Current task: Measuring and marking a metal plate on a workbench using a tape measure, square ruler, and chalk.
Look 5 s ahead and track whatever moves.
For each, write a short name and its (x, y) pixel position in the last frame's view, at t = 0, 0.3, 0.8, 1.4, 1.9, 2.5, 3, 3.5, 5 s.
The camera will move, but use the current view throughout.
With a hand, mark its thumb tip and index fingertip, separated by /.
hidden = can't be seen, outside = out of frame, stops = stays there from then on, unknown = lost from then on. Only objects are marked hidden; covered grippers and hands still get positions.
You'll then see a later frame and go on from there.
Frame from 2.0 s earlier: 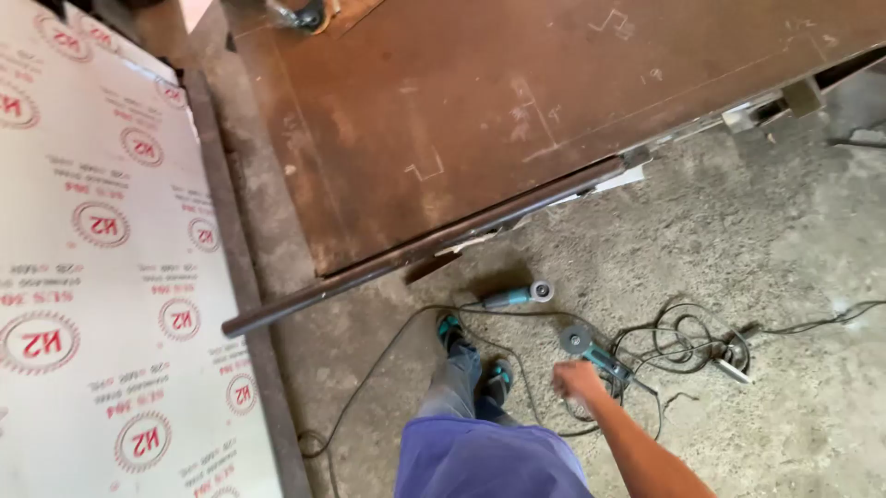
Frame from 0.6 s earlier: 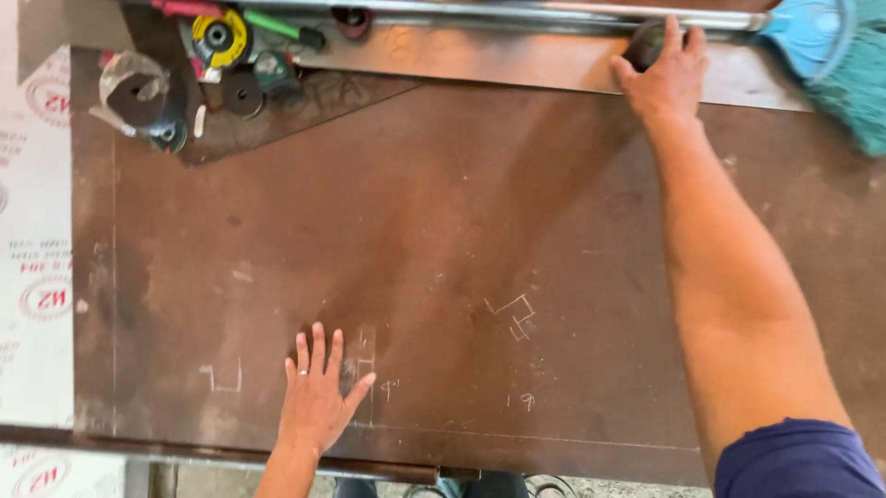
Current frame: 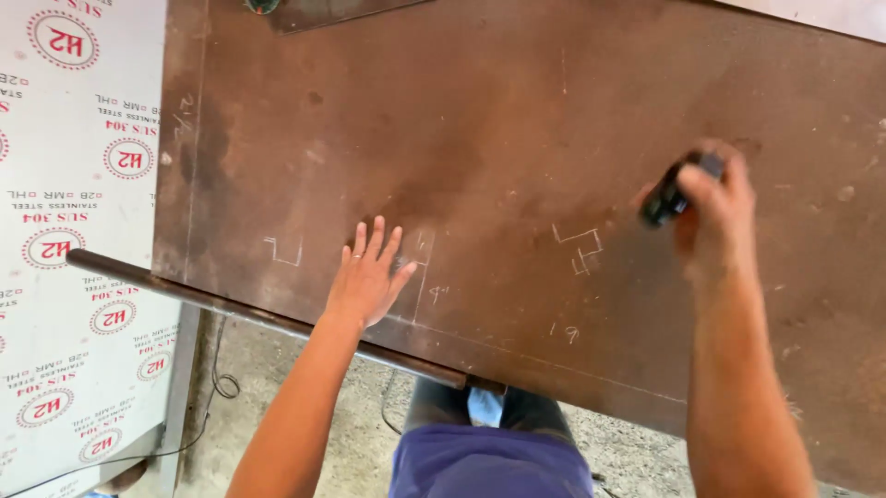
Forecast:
black tape measure with yellow blade: (678, 190) (553, 394) (496, 455) (533, 456) (709, 456) (746, 428) (736, 433) (808, 457) (580, 407)
left hand: (412, 267)/(395, 228) (416, 270)/(399, 236) (485, 464)/(494, 424) (509, 450)/(516, 429) (398, 320)/(401, 320) (407, 303)/(414, 308) (409, 306)/(414, 312) (382, 302)/(383, 306) (546, 392)/(535, 364)
right hand: (685, 174)/(699, 142) (572, 368)/(565, 365) (513, 432)/(504, 425) (516, 480)/(528, 430) (698, 434)/(699, 411) (718, 400)/(745, 388) (706, 412)/(729, 400) (757, 435)/(777, 429) (571, 389)/(564, 383)

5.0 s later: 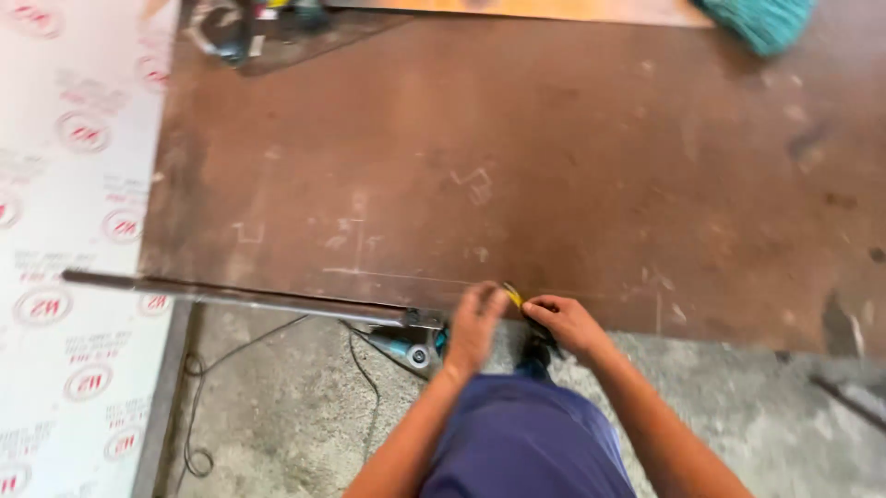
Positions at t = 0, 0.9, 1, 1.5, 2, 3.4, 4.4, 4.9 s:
black tape measure with yellow blade: (537, 318) (315, 252) (316, 256) (297, 251) (393, 266) (504, 307) stops
small white chalk piece: (256, 46) (256, 46) (256, 46) hidden hidden (685, 320) stops
left hand: (501, 297)/(493, 287) (314, 246)/(315, 237) (319, 251)/(319, 241) (300, 249)/(304, 239) (401, 260)/(400, 253) (565, 318)/(528, 307) (577, 321)/(533, 307) (576, 322)/(534, 305)
right hand: (528, 308)/(525, 312) (258, 62)/(257, 58) (244, 41)/(237, 38) (254, 68)/(256, 58) (471, 267)/(478, 255) (666, 331)/(679, 324) (657, 333)/(679, 325) (658, 335)/(681, 327)

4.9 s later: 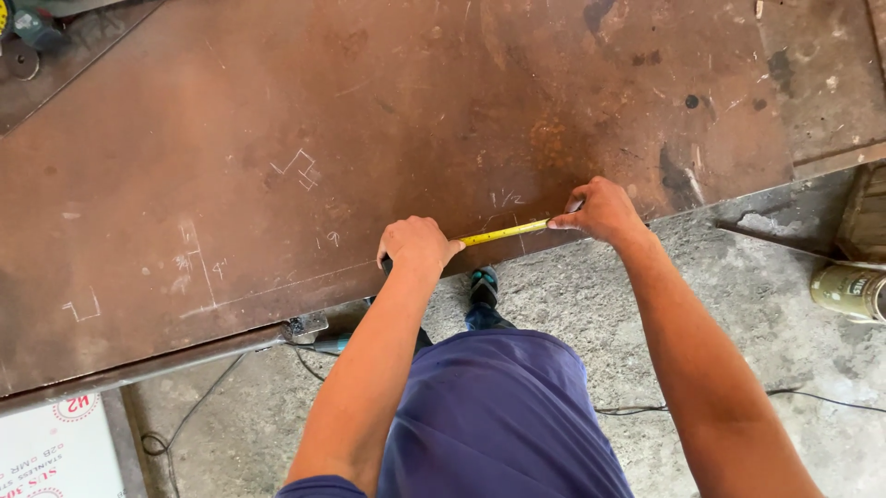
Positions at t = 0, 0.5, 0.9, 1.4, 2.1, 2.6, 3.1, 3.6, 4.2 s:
small white chalk piece: (576, 206) (579, 211) (578, 213) hidden hidden hidden (516, 241) (507, 241) (507, 239)
right hand: (553, 229)/(573, 213) (556, 233)/(576, 221) (557, 231)/(576, 218) (555, 233)/(578, 209) (536, 256)/(530, 244) (528, 244)/(524, 237) (519, 243)/(519, 234) (510, 242)/(515, 235) (510, 241)/(514, 235)

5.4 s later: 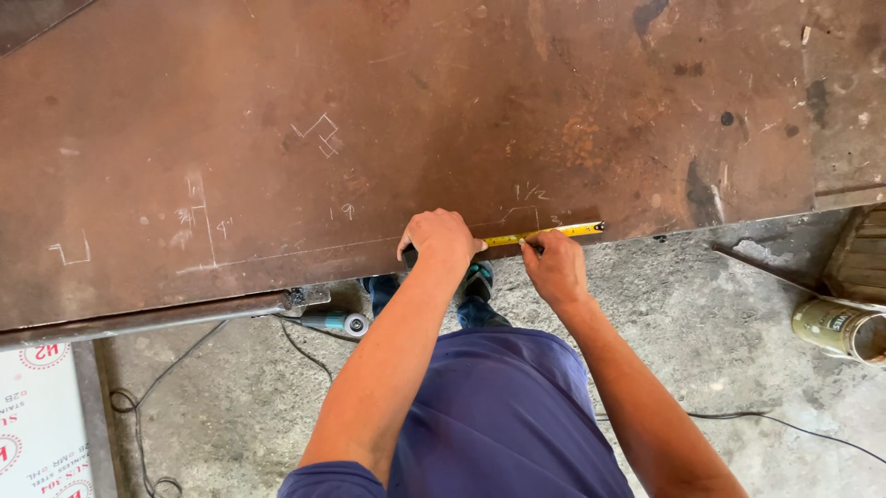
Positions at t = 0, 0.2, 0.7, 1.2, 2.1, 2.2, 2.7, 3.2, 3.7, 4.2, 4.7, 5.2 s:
black tape measure with yellow blade: (415, 253) (416, 253) (416, 254) (416, 254) (415, 254) (414, 255) (412, 253) (409, 256) (315, 277) (315, 281) (318, 280) (333, 275)
left hand: (486, 250)/(446, 239) (485, 249)/(443, 239) (485, 248)/(448, 239) (485, 248)/(447, 238) (484, 250)/(443, 240) (484, 251)/(443, 241) (483, 251)/(442, 242) (475, 252)/(436, 243) (357, 279)/(349, 267) (353, 281)/(345, 273) (356, 280)/(349, 274) (366, 272)/(352, 265)
right hand: (522, 244)/(529, 243) (522, 244)/(527, 243) (533, 241)/(538, 235) (525, 244)/(530, 239) (577, 265)/(577, 260) (586, 248)/(588, 240) (557, 241)/(561, 226) (563, 233)/(577, 220) (538, 241)/(548, 230) (503, 247)/(502, 252) (506, 240)/(504, 251) (532, 239)/(536, 252)

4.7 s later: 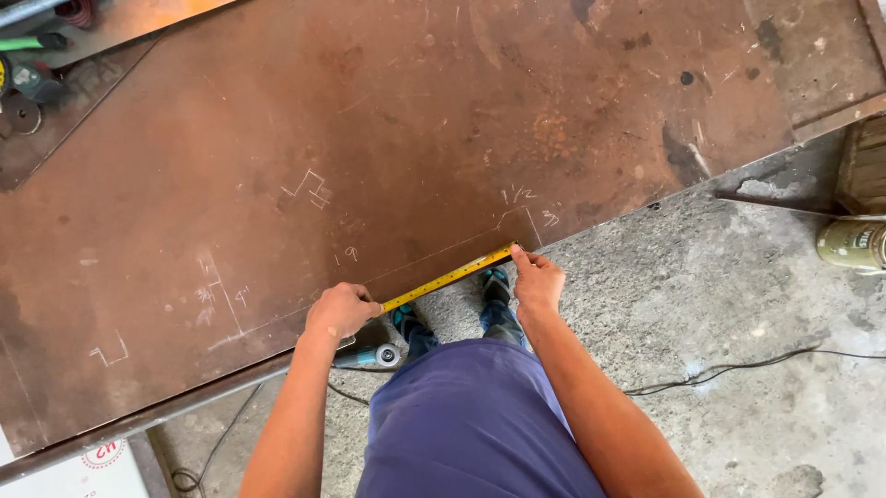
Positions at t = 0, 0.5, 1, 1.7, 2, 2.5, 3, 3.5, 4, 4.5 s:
black tape measure with yellow blade: (341, 317) (353, 309) (214, 354) (232, 344) (234, 341) (237, 334) (234, 339) (201, 352) (197, 359) (216, 336)
left hand: (377, 310)/(369, 305) (386, 301)/(370, 296) (245, 339)/(223, 340) (248, 344)/(223, 336) (247, 347)/(221, 337) (244, 351)/(221, 339) (241, 347)/(225, 336) (251, 346)/(216, 341) (253, 347)/(219, 348) (248, 341)/(217, 324)
right hand: (514, 245)/(514, 256) (538, 240)/(544, 251) (566, 223)/(575, 234) (583, 216)/(588, 230) (583, 214)/(587, 226) (585, 215)/(590, 229) (585, 222)/(583, 232) (535, 233)/(534, 241) (527, 236)/(531, 242) (554, 213)/(563, 224)

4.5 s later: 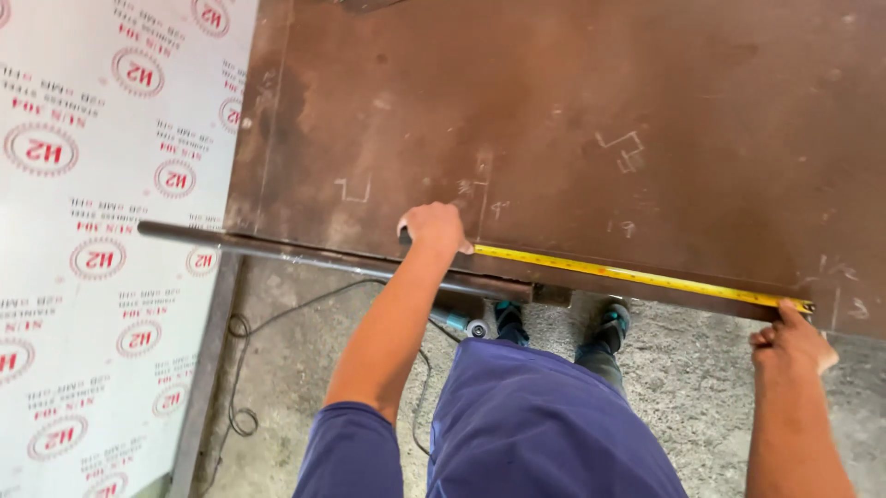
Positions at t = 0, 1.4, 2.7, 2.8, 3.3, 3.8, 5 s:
right hand: (784, 300)/(790, 316) (794, 304)/(804, 320) (792, 300)/(799, 317) (790, 300)/(798, 316) (791, 301)/(797, 317) (790, 301)/(796, 318) (741, 298)/(736, 306)

